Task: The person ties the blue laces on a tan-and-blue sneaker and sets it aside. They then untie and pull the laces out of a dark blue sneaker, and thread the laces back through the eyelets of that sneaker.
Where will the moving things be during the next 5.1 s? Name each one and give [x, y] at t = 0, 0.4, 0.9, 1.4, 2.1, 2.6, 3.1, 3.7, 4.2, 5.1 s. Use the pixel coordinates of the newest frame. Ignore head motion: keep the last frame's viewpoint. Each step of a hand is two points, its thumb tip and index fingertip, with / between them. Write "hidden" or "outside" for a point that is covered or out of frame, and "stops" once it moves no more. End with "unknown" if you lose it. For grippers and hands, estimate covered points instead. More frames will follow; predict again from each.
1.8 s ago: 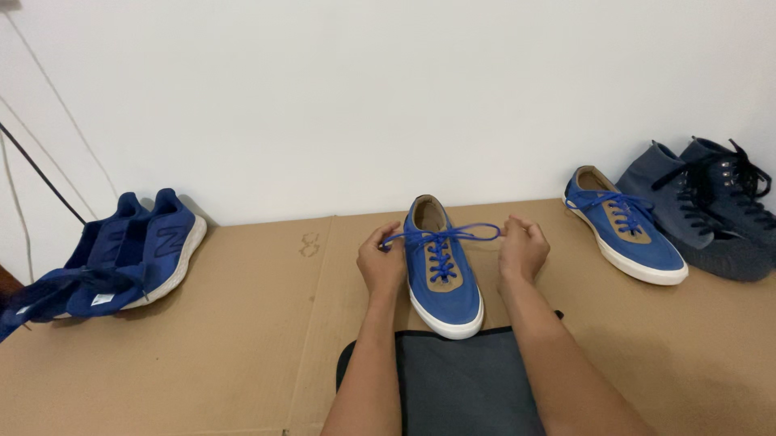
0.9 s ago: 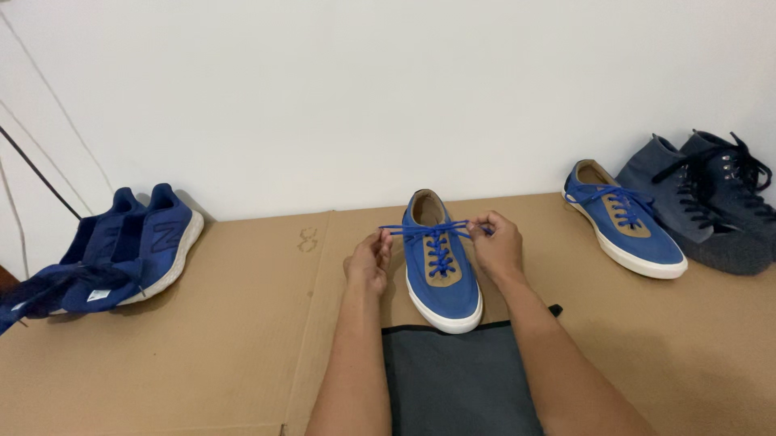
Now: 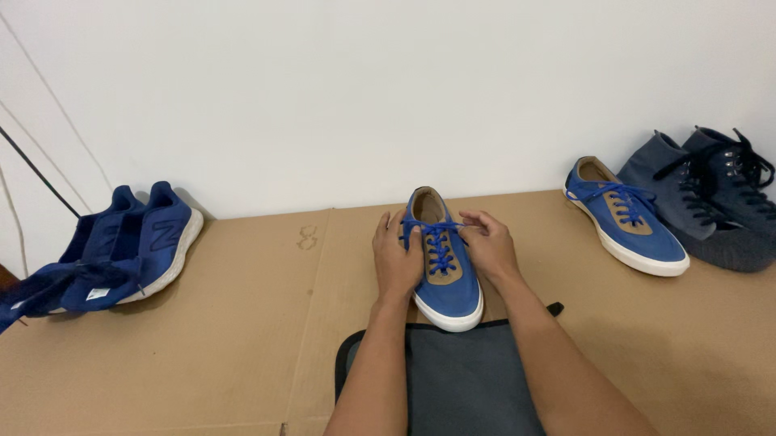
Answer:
tan-and-blue sneaker with blue laces: [441, 262] [437, 264] [418, 215] [426, 230] [426, 230] [428, 231] [425, 234] [424, 233] [424, 231] [412, 236]
left hand: [417, 227]/[403, 207] [441, 239]/[432, 232] [399, 196]/[405, 212] [406, 220]/[417, 235] [421, 227]/[433, 238] [422, 227]/[426, 243] [418, 224]/[424, 234] [401, 235]/[402, 237] [393, 231]/[395, 243] [394, 222]/[393, 245]
right hand: [462, 229]/[460, 213] [483, 214]/[475, 210] [479, 209]/[496, 188] [494, 203]/[499, 190] [495, 207]/[495, 196] [495, 209]/[494, 200] [492, 211]/[490, 205] [492, 210]/[491, 203] [494, 210]/[498, 207] [443, 231]/[443, 200]

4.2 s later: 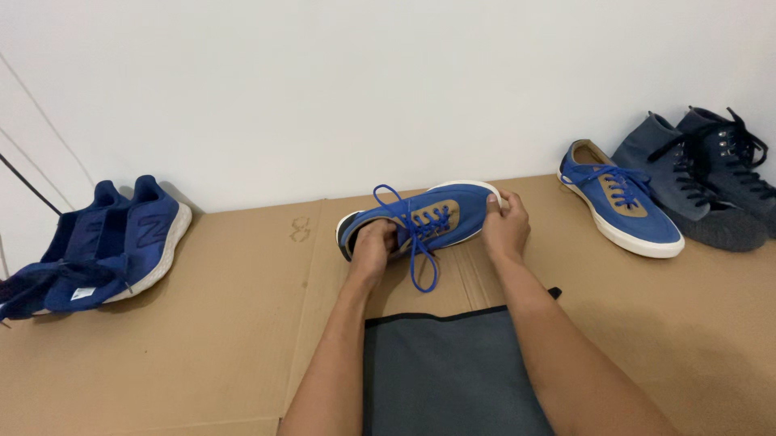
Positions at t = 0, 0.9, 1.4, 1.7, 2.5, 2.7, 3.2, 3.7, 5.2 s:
tan-and-blue sneaker with blue laces: [422, 220] [410, 225] [405, 216] [404, 218] [433, 227] [463, 214] [555, 210] [561, 204] [569, 201]
left hand: [390, 221]/[392, 233] [391, 211]/[390, 235] [349, 207]/[343, 201] [348, 214]/[319, 219] [408, 206]/[404, 199] [444, 211]/[428, 209] [541, 217]/[509, 193] [550, 209]/[522, 190] [552, 197]/[533, 183]
right hand: [493, 197]/[497, 194] [441, 220]/[441, 188] [455, 219]/[467, 189] [451, 220]/[473, 194] [447, 274]/[481, 233] [489, 246]/[522, 223] [644, 221]/[648, 216] [641, 219]/[639, 213] [630, 211]/[644, 190]

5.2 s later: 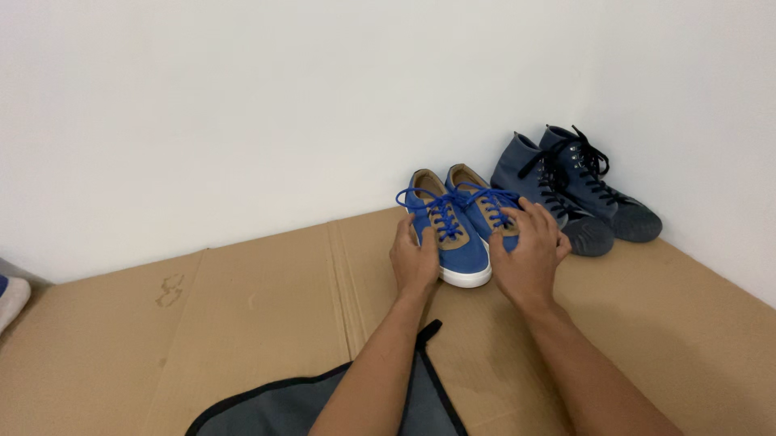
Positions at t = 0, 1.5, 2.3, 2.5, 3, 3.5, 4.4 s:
dark blue running sneaker: [10, 298] [10, 298] [133, 300] [252, 265] [303, 254] [298, 263] [296, 260]
left hand: [429, 229]/[412, 216] outside [3, 379]/[41, 380] [153, 321]/[179, 337] [245, 285]/[229, 316] [255, 302]/[251, 286] [248, 291]/[235, 283]
right hand: [497, 236]/[506, 213] outside/[11, 358] [111, 366]/[112, 334] [232, 341]/[243, 310] [331, 275]/[323, 260] [284, 291]/[285, 280] [294, 277]/[295, 267]

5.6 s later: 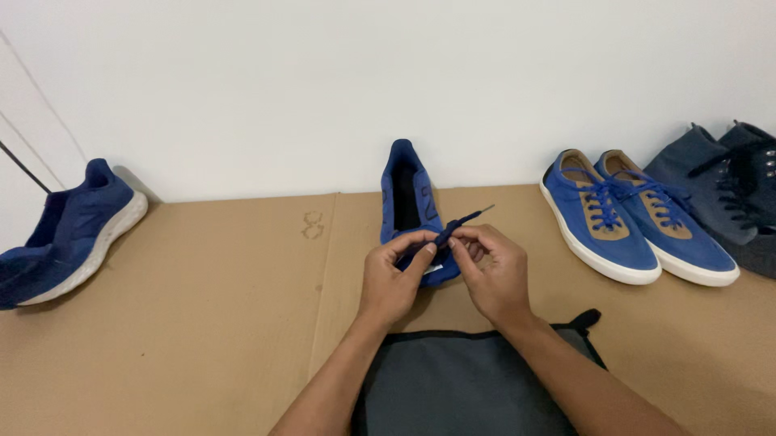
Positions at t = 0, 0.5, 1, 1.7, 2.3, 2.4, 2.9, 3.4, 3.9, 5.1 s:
left hand: [431, 248]/[436, 238] [432, 249]/[434, 247] [428, 242]/[430, 250] [432, 249]/[415, 221] [415, 240]/[418, 234] [416, 240]/[418, 231] [418, 237]/[419, 226] [423, 244]/[414, 230] [414, 237]/[412, 232] [421, 242]/[412, 219]
right hand: [452, 245]/[451, 235] [445, 255]/[443, 239] [444, 257]/[442, 243] [446, 237]/[444, 235] [439, 240]/[442, 229] [434, 247]/[438, 232] [436, 241]/[435, 229] [442, 241]/[443, 230] [436, 244]/[441, 235] [443, 236]/[439, 224]

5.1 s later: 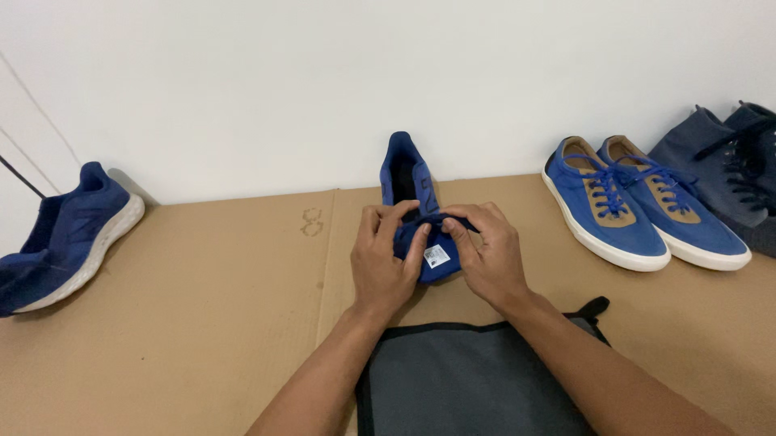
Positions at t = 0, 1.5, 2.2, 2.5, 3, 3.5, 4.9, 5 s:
left hand: [424, 230]/[414, 207] [458, 229]/[464, 214] [454, 227]/[462, 212] [454, 230]/[462, 211] [457, 233]/[465, 215] [459, 233]/[466, 215] [431, 233]/[422, 223] [431, 235]/[422, 222]
right hand: [446, 223]/[442, 211] [457, 229]/[438, 228] [456, 231]/[448, 231] [453, 227]/[449, 231] [456, 234]/[454, 227] [458, 234]/[457, 227] [458, 222]/[463, 204] [458, 223]/[465, 211]

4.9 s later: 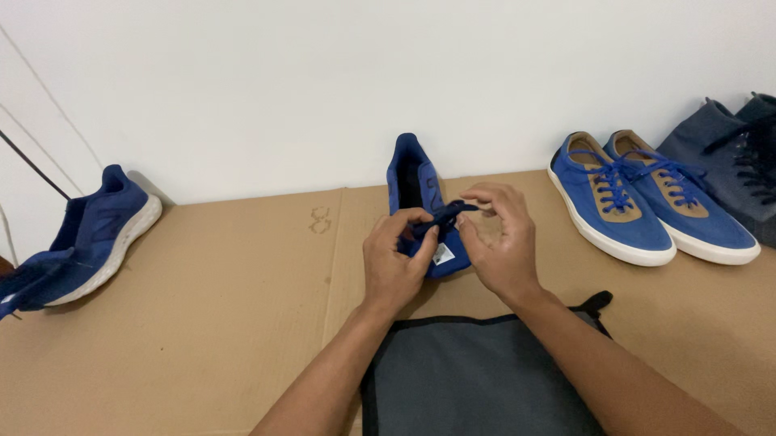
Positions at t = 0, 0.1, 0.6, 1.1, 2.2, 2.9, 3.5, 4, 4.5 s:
left hand: [435, 230]/[427, 219] [435, 231]/[427, 219] [443, 236]/[433, 228] [437, 238]/[437, 224] [431, 240]/[429, 220] [433, 231]/[429, 217] [427, 222]/[428, 219] [432, 231]/[429, 221] [421, 222]/[417, 208]
right hand: [462, 218]/[466, 201] [462, 219]/[468, 207] [448, 227]/[451, 221] [448, 231]/[447, 219] [447, 238]/[442, 215] [446, 230]/[444, 222] [455, 214]/[451, 229] [449, 228]/[448, 217] [463, 218]/[467, 205]

